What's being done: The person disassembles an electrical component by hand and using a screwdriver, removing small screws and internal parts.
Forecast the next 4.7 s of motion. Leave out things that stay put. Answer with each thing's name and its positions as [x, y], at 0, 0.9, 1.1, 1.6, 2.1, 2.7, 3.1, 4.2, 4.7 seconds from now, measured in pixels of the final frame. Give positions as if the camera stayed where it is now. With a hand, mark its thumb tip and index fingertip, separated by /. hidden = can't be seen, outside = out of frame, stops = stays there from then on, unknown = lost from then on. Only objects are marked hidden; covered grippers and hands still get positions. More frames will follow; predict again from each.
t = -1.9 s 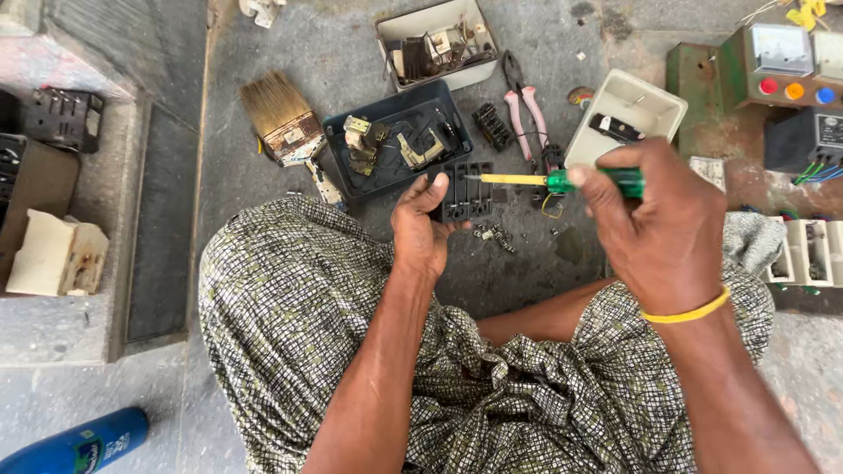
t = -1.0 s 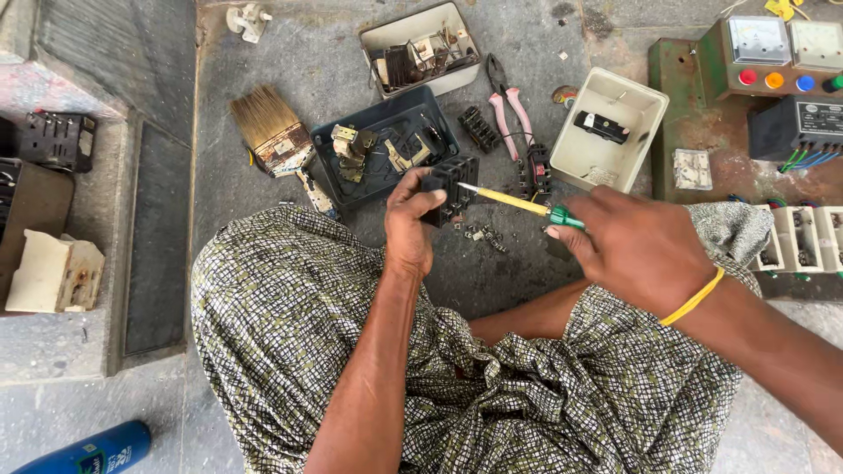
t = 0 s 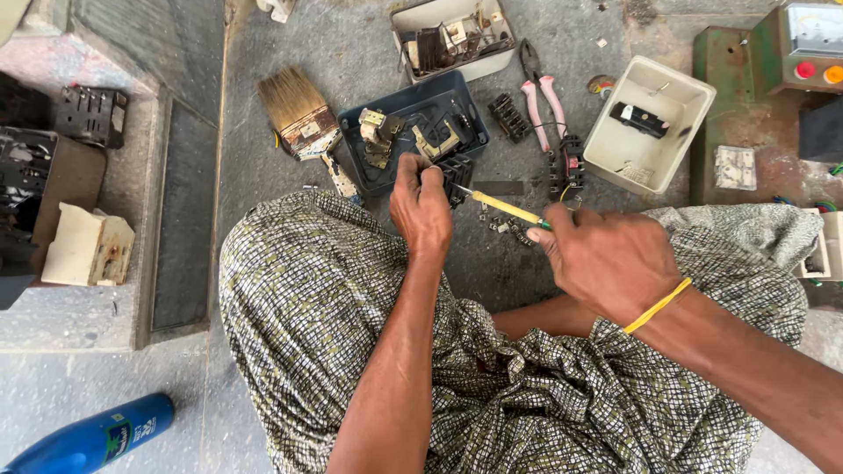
black plastic contactor housing: [453, 179] [453, 188] [454, 190] [454, 191] [460, 196] [464, 198] [464, 190] [467, 194] [453, 201]
green and yellow screwdriver: [541, 222] [539, 214] [540, 214] [543, 215] [542, 221] [535, 233] [537, 232] [495, 283] [495, 283]
left hand: [430, 172]/[427, 174] [418, 172]/[433, 173] [420, 171]/[434, 169] [422, 172]/[437, 169] [433, 175]/[442, 184] [440, 177]/[448, 187] [432, 174]/[441, 175] [441, 187]/[451, 189] [418, 188]/[427, 193]
right hand: [539, 238]/[567, 228] [535, 233]/[558, 210] [534, 235]/[560, 216] [538, 237]/[561, 216] [538, 242]/[559, 217] [536, 253]/[560, 235] [535, 247]/[547, 244] [488, 191]/[487, 185] [471, 196]/[470, 184]

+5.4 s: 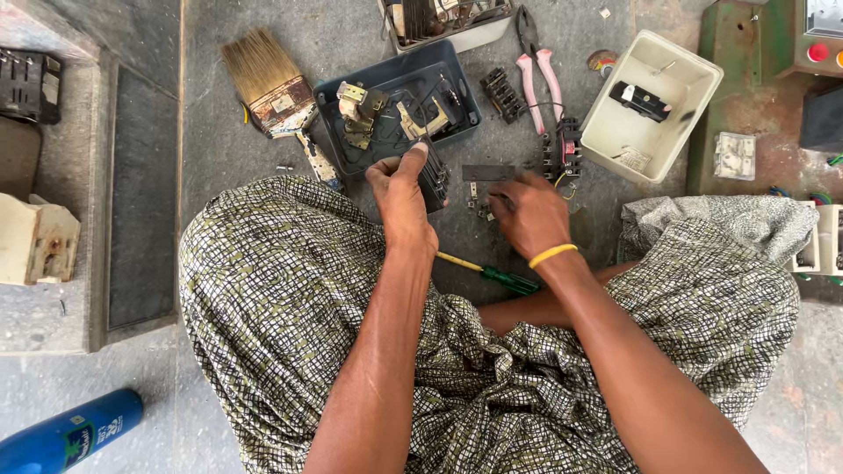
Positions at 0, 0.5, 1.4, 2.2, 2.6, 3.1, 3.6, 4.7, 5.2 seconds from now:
black plastic contactor housing: [432, 178] [450, 174] [492, 168] [501, 159] [503, 159] [505, 157] [506, 158] [476, 149] [459, 151]
small metal contact strip: [473, 191] [495, 186] [516, 190] [522, 187] [527, 185] [531, 183] [531, 183] hidden hidden
left hand: [416, 147]/[400, 161] [485, 186]/[452, 171] [487, 208]/[504, 157] [498, 209]/[516, 187] [504, 206]/[520, 183] [507, 204]/[524, 179] [509, 204]/[522, 179] [440, 144]/[448, 138] [443, 146]/[436, 145]
right hand: [494, 200]/[496, 189] [501, 191]/[498, 183] [531, 193]/[525, 193] [533, 187]/[530, 190] [536, 182]/[532, 187] [542, 175]/[525, 177] [541, 181]/[522, 179] [520, 163]/[532, 117] [522, 159]/[521, 130]

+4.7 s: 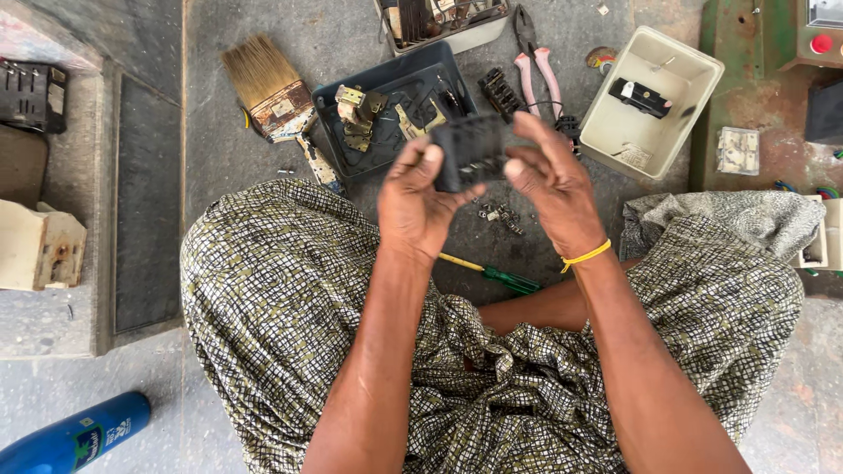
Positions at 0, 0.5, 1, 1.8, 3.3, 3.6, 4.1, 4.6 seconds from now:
black plastic contactor housing: [469, 151] [451, 154] [445, 143] [466, 171] [466, 158] [435, 147] [443, 147] [447, 148]
left hand: [432, 147]/[440, 141] [434, 149]/[427, 148] [406, 141]/[411, 139] [445, 155]/[455, 148] [427, 154]/[433, 146] [400, 148]/[404, 144] [411, 146]/[414, 145] [416, 146]/[421, 144]
right hand: [513, 165]/[526, 117] [517, 161]/[515, 130] [486, 195]/[485, 187] [464, 158]/[466, 144] [556, 157]/[542, 143] [535, 223]/[525, 206] [521, 231]/[514, 205] [514, 216]/[513, 205]

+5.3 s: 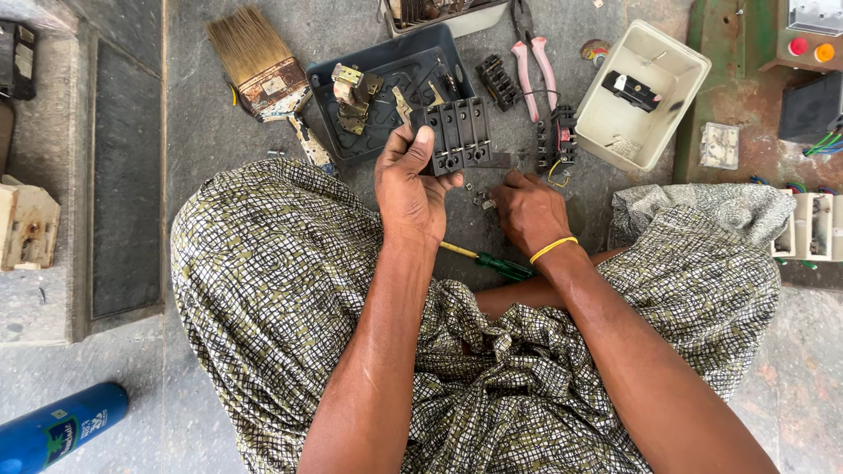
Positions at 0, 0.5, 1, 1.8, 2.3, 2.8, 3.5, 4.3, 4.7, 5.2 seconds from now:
black plastic contactor housing: [454, 136] [457, 138] [458, 137] [462, 137] [463, 138] [467, 136] [482, 160] [491, 160] [460, 137] [454, 138]
left hand: [422, 131]/[428, 129] [426, 133]/[430, 131] [424, 130]/[430, 128] [428, 131]/[432, 132] [432, 131]/[435, 133] [431, 126]/[436, 129] [466, 140]/[476, 135] [463, 139]/[473, 140] [420, 129]/[428, 130] [416, 131]/[423, 131]
right hand: [499, 202]/[493, 195] [495, 204]/[496, 200] [496, 209]/[500, 203] [502, 200]/[503, 193] [486, 207]/[492, 206] [529, 170]/[524, 162] [486, 140]/[489, 129] [498, 127]/[498, 119] [537, 198]/[529, 188] [513, 205]/[509, 196]

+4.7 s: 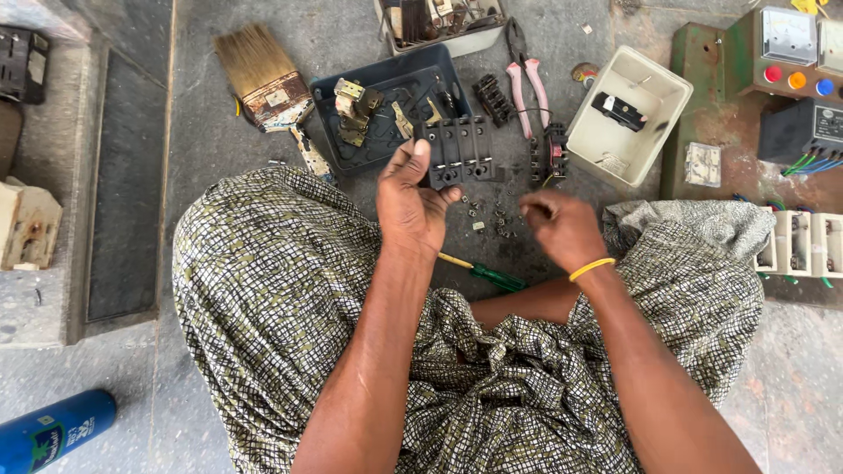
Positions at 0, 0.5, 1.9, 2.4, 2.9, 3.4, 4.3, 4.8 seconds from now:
right hand: [529, 212]/[521, 203] [506, 220]/[502, 210] [532, 234]/[528, 226] [520, 238]/[520, 232] [523, 239]/[509, 226] [557, 230]/[550, 217] [582, 217]/[572, 209] [528, 226]/[524, 206]

